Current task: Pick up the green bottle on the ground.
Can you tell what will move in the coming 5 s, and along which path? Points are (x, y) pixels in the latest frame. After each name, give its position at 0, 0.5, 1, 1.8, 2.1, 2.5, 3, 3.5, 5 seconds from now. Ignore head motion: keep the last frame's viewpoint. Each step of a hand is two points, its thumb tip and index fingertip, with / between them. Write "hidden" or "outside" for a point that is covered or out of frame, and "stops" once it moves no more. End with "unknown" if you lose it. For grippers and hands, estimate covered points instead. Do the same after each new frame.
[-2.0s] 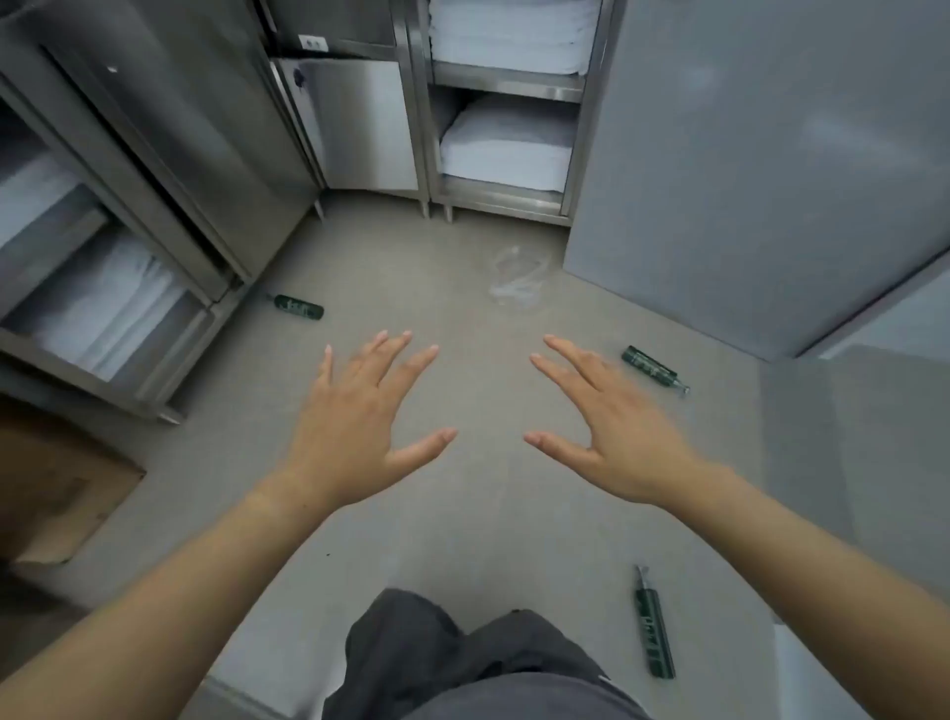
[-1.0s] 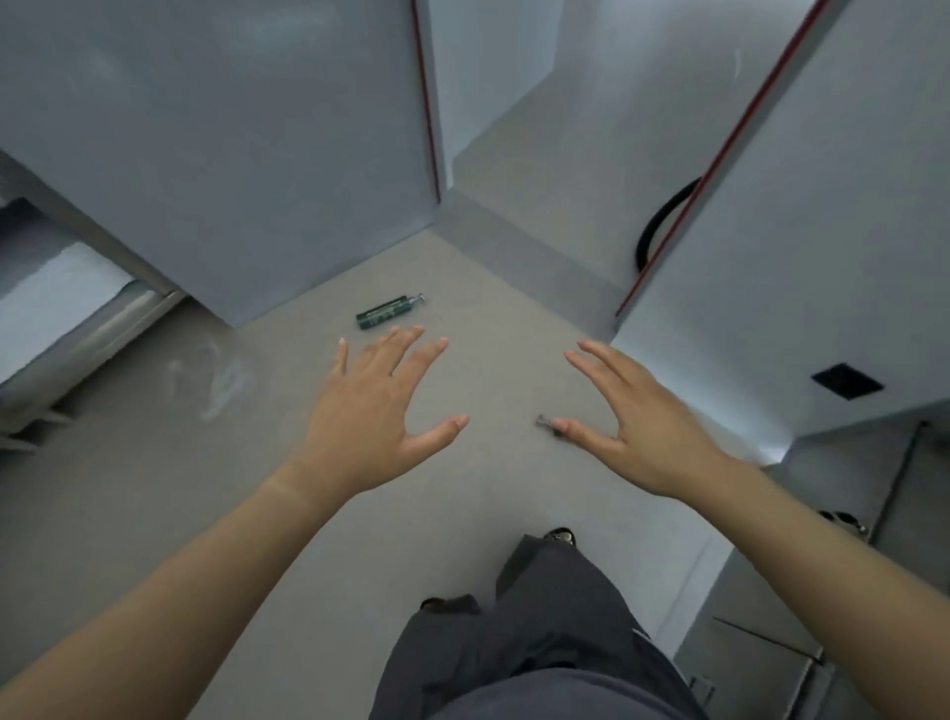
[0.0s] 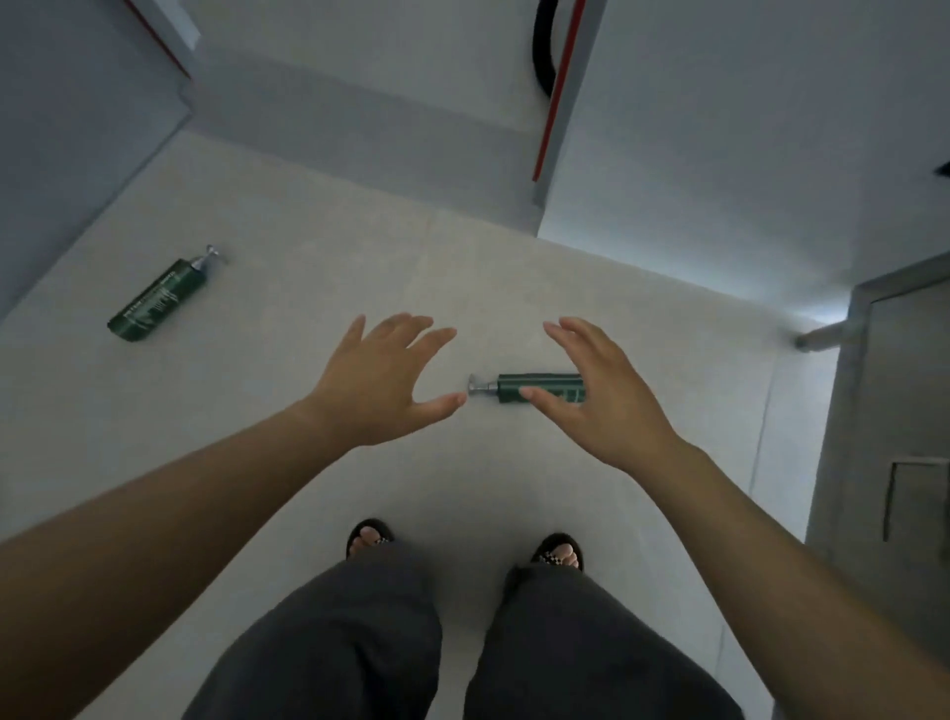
green pump bottle: (537, 387) (541, 390) (508, 399) (494, 396) (514, 316) hidden hidden hidden (186, 256)
left hand: (462, 393)/(447, 325) (451, 399)/(443, 361) (449, 417)/(447, 376) (420, 395)/(414, 358) (356, 290)/(337, 221) unknown
right hand: (524, 384)/(545, 321) (512, 400)/(515, 367) (497, 403)/(505, 368) (475, 378)/(487, 338) (478, 278)/(503, 183) unknown

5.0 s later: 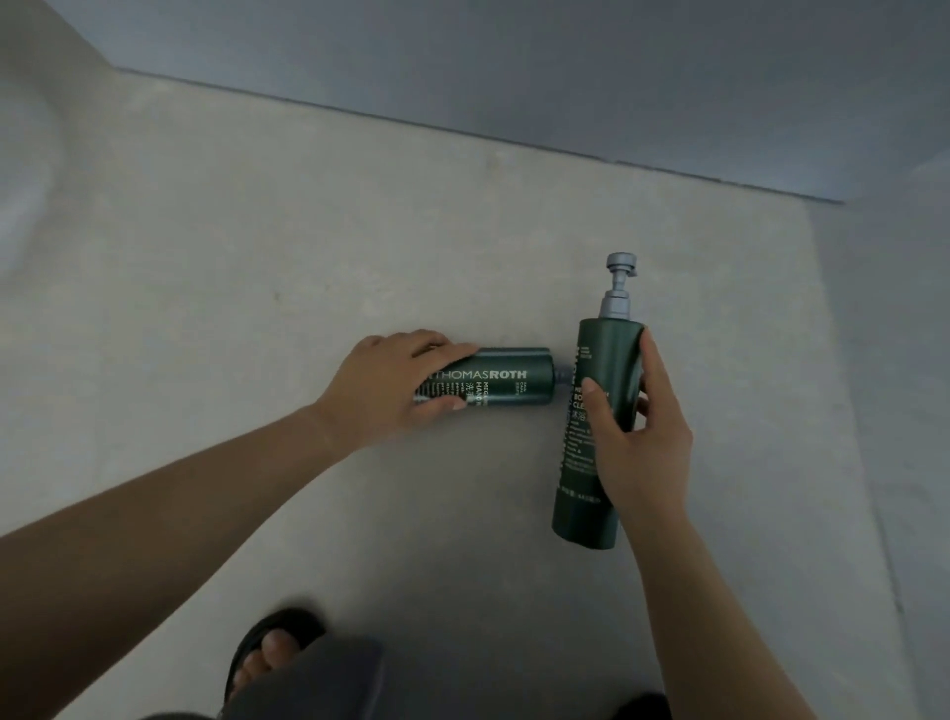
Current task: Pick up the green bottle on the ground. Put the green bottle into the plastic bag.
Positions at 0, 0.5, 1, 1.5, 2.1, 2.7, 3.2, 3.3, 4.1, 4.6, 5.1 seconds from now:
green pump bottle: (598, 426) (561, 408) hidden hidden hidden hidden hidden hidden hidden hidden outside
green pump bottle: (468, 377) (440, 348) hidden hidden hidden hidden hidden hidden hidden hidden outside
left hand: (462, 398)/(469, 345) (446, 379)/(447, 305) unknown
right hand: (590, 383)/(651, 328) (546, 358)/(602, 298) unknown

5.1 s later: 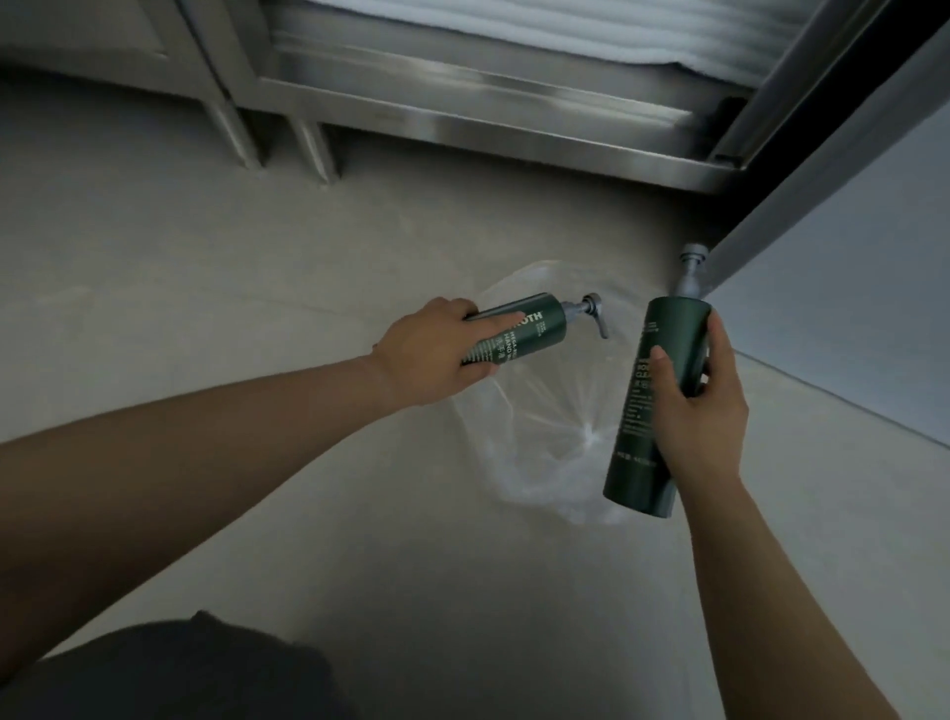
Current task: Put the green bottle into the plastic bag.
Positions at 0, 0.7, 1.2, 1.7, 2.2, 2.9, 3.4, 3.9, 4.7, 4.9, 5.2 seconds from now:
green pump bottle: (658, 401) (671, 441) (690, 501) (674, 493) (648, 488) (536, 391) (479, 409) (548, 466) (450, 400) (477, 454) (493, 440)
green pump bottle: (497, 333) (520, 365) (578, 370) (414, 431) stops
clear plastic bag: (549, 408) (549, 408) (549, 408) (549, 408) (550, 407) (452, 403) (411, 418) (445, 421) (370, 426) (381, 426) (398, 425)
left hand: (494, 362)/(515, 311) (514, 391)/(541, 337) (574, 391)/(591, 338) (503, 337)/(494, 297) (468, 339)/(473, 323) (312, 330)/(324, 327) (310, 350)/(296, 314) (420, 373)/(418, 339) (285, 363)/(285, 363) (302, 360)/(308, 338) (370, 376)/(360, 336)
right hand: (659, 349)/(711, 306) (678, 388)/(733, 341) (699, 446)/(757, 404) (675, 440)/(733, 395) (646, 434)/(699, 391) (521, 342)/(564, 291) (453, 364)/(488, 310) (531, 418)/(570, 366) (423, 357)/(457, 302) (446, 412)/(475, 358) (470, 396)/(504, 341)

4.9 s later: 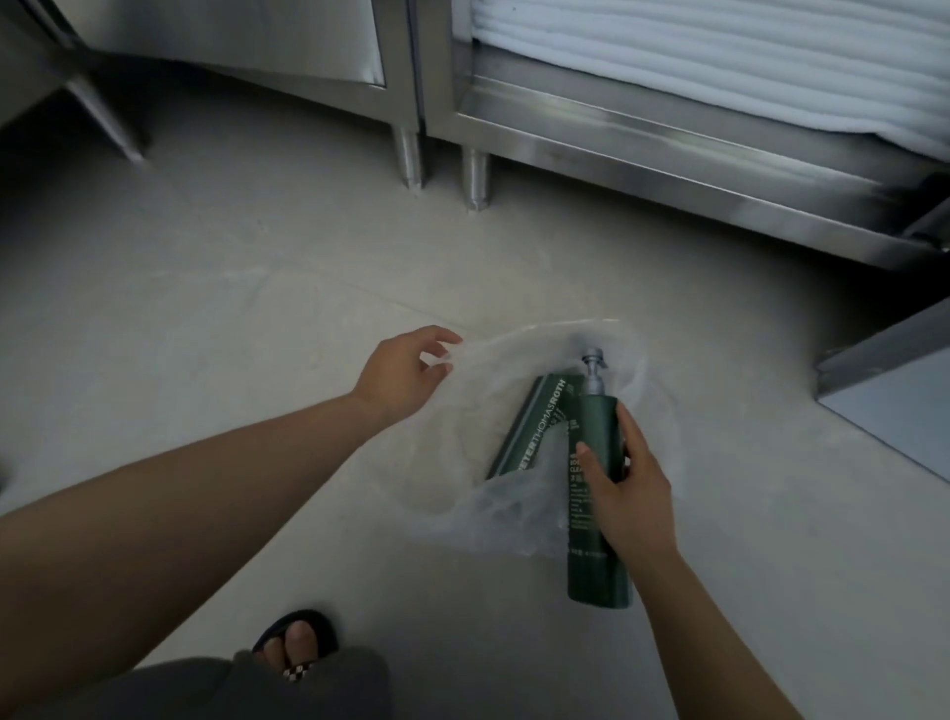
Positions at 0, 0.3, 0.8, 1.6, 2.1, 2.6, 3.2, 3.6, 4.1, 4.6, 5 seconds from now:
green pump bottle: (597, 493) (620, 482) (563, 360) (603, 489) (574, 499) (564, 500) stops
green pump bottle: outside outside outside outside outside outside outside outside outside outside (38, 506)
clear plastic bag: (512, 442) (525, 446) (489, 452) (543, 479) (553, 484) (554, 471) stops
left hand: (450, 364)/(458, 346) (509, 392)/(504, 352) (464, 382)/(476, 341) (487, 381)/(491, 348) (499, 371)/(503, 366) (493, 385)/(478, 331) (238, 475)/(232, 413) (32, 495)/(39, 444) outside outside (21, 559)/outside
right hand: (581, 443)/(618, 396) (613, 433)/(657, 384) (560, 322)/(636, 272) (593, 440)/(645, 395) (573, 455)/(622, 409) (554, 404)/(587, 347) (302, 470)/(339, 384) (91, 499)/(129, 425) (53, 509)/(78, 447) (90, 520)/(128, 463) (166, 537)/(189, 468)

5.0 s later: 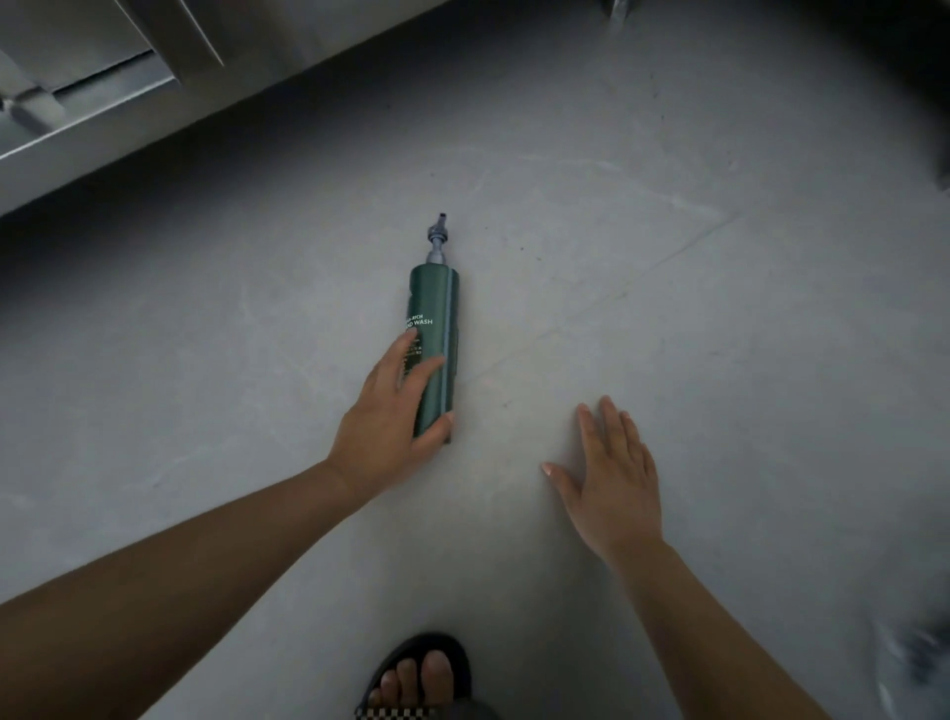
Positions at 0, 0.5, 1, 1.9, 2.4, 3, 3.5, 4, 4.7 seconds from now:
green pump bottle: (432, 347) (455, 346) (844, 429) outside outside outside outside outside outside
clear plastic bag: (913, 638) (913, 638) (913, 638) outside outside outside outside outside outside
left hand: (453, 411)/(438, 355) (481, 369)/(455, 298) (855, 481)/(918, 384) outside outside outside outside outside outside
right hand: (548, 459)/(585, 400) (630, 481)/(683, 422) outside outside outside outside outside outside outside

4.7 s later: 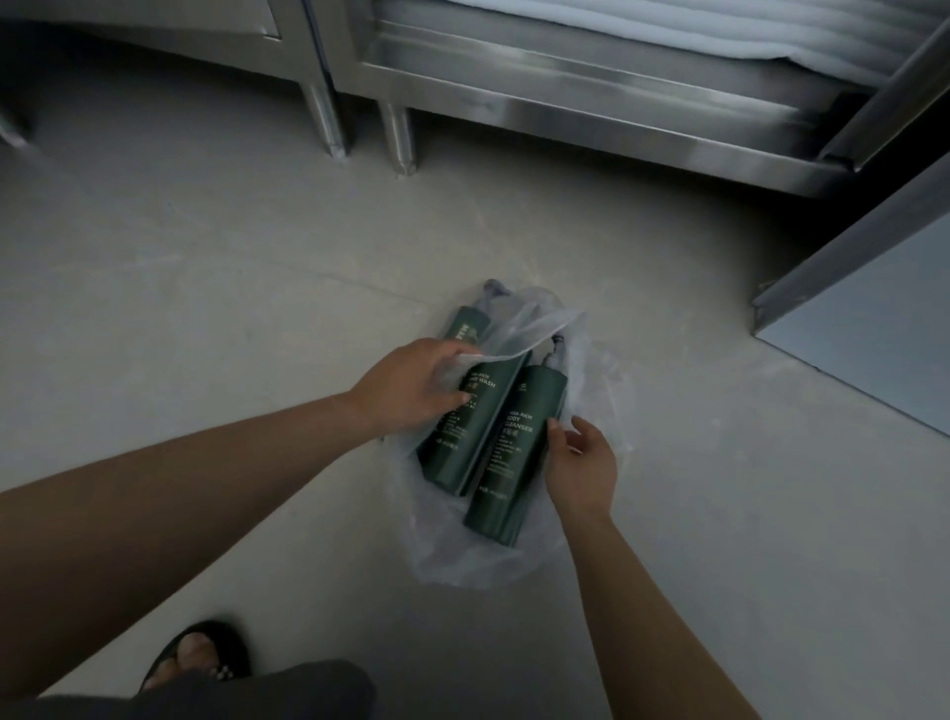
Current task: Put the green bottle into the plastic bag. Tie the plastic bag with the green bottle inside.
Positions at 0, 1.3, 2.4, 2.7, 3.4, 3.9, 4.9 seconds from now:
clear plastic bag: (502, 442) (491, 431) (556, 281) (562, 300) (506, 331) (512, 336) (514, 350)
left hand: (469, 394)/(475, 349) (427, 352)/(437, 308) (421, 78)/(424, 94) (421, 121)/(418, 118) (420, 184)/(420, 192) (439, 202)/(439, 192) (459, 217)/(459, 219)
right hand: (556, 418)/(572, 415) (592, 409)/(586, 414) (795, 130)/(776, 129) (795, 176)/(772, 178) (700, 251)/(703, 235) (655, 263)/(656, 261) (683, 226)/(685, 209)

